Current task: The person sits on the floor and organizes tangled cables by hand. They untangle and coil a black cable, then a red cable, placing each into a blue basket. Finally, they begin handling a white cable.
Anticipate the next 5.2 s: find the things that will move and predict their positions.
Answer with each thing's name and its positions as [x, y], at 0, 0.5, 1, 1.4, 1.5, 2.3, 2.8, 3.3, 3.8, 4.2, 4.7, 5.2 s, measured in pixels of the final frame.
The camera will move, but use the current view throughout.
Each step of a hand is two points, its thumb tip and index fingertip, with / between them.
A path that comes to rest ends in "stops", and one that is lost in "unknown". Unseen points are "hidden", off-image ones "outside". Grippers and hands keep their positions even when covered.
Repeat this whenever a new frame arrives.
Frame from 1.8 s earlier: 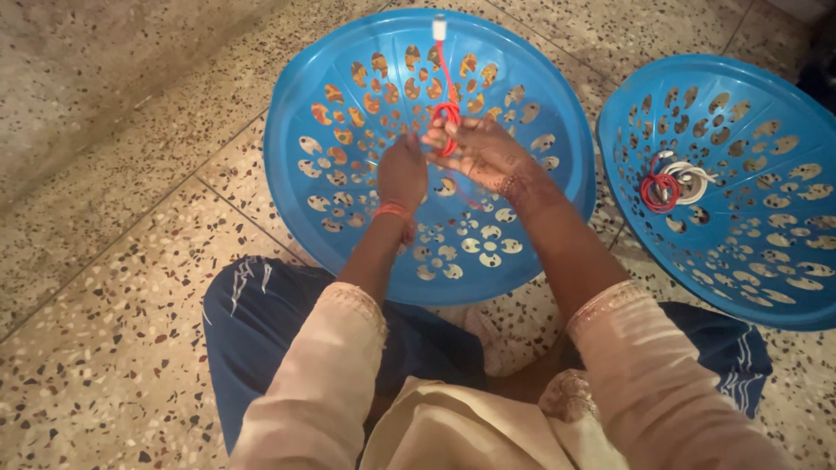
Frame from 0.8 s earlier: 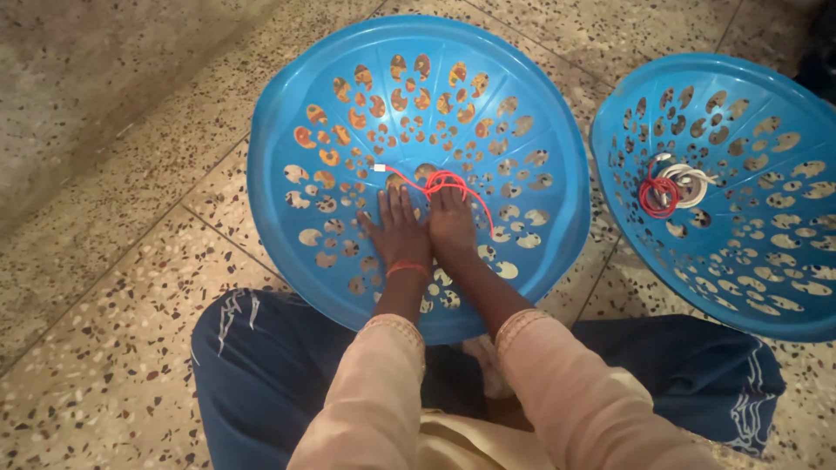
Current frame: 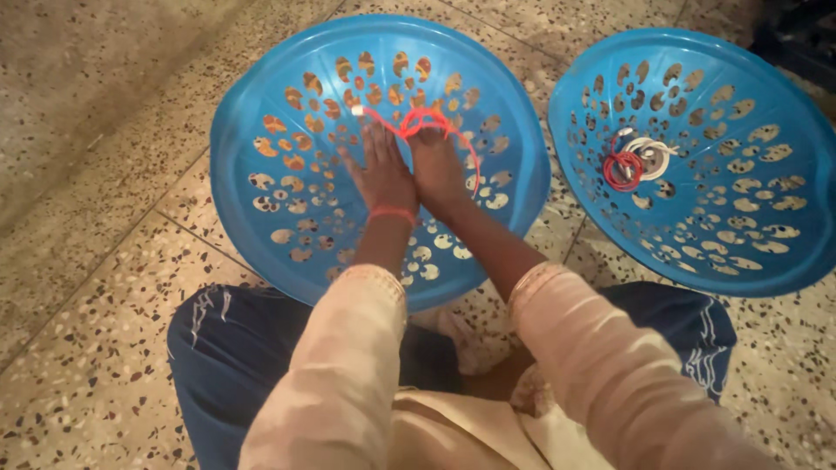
red cable with white plug: [425, 124] [533, 47] [654, 46] [676, 67] [668, 72] [635, 111] [615, 113] [603, 105] [606, 106] [643, 172] stops
left hand: [397, 165]/[387, 129] [500, 98]/[499, 54] [627, 89]/[633, 39] [645, 95]/[654, 53] [641, 96]/[645, 58] [616, 133]/[618, 109] [615, 119]/[617, 91] [609, 109]/[608, 77] [605, 118]/[601, 90] [612, 115]/[607, 84] [619, 105]/[624, 64] [605, 109]/[610, 67]
right hand: [409, 155]/[402, 132] [527, 89]/[526, 61] [647, 84]/[661, 51] [668, 93]/[677, 75] [665, 98]/[671, 82] [626, 122]/[633, 124] [653, 103]/[681, 84] [612, 113]/[642, 95] [607, 113]/[644, 97] [610, 114]/[651, 87] [632, 91]/[682, 63] [617, 102]/[663, 70]

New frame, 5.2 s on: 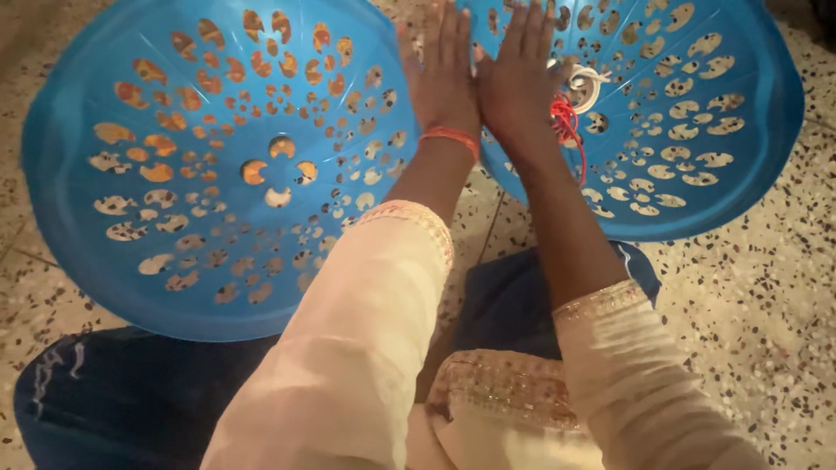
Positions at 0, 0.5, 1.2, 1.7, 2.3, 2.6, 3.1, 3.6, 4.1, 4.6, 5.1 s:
long white cable: hidden hidden hidden [168, 199] [168, 199] [168, 199] [168, 199] [168, 199] [168, 199] [148, 206] [125, 216]
left hand: [469, 63]/[464, 9] [372, 85]/[356, 32] [422, 107]/[412, 56] [409, 111]/[398, 65] [286, 176]/[263, 137] [283, 211]/[261, 190] [286, 227]/[269, 202] [289, 235]/[268, 205] [288, 232]/[265, 206] [274, 180]/[280, 173] [196, 109]/[205, 112]
right hand: [479, 53]/[524, 6] [380, 77]/[415, 16] [431, 100]/[472, 53] [419, 103]/[456, 52] [290, 160]/[288, 112] [286, 199]/[278, 176] [289, 213]/[282, 188] [294, 218]/[289, 187] [300, 232]/[279, 190] [245, 172]/[251, 166] [78, 116]/[35, 48]

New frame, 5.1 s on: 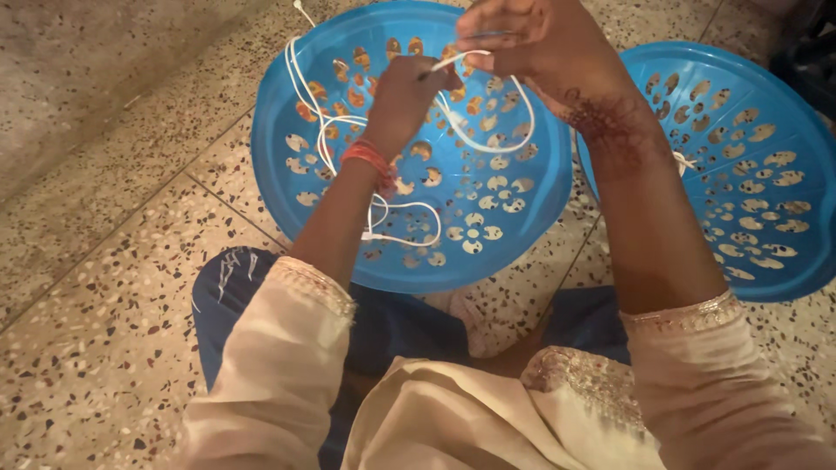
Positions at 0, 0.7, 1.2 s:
left hand: [452, 81]/[446, 86] [395, 77]/[378, 99] [428, 114]/[436, 123]
right hand: [476, 58]/[474, 15] [522, 38]/[509, 58] [533, 37]/outside

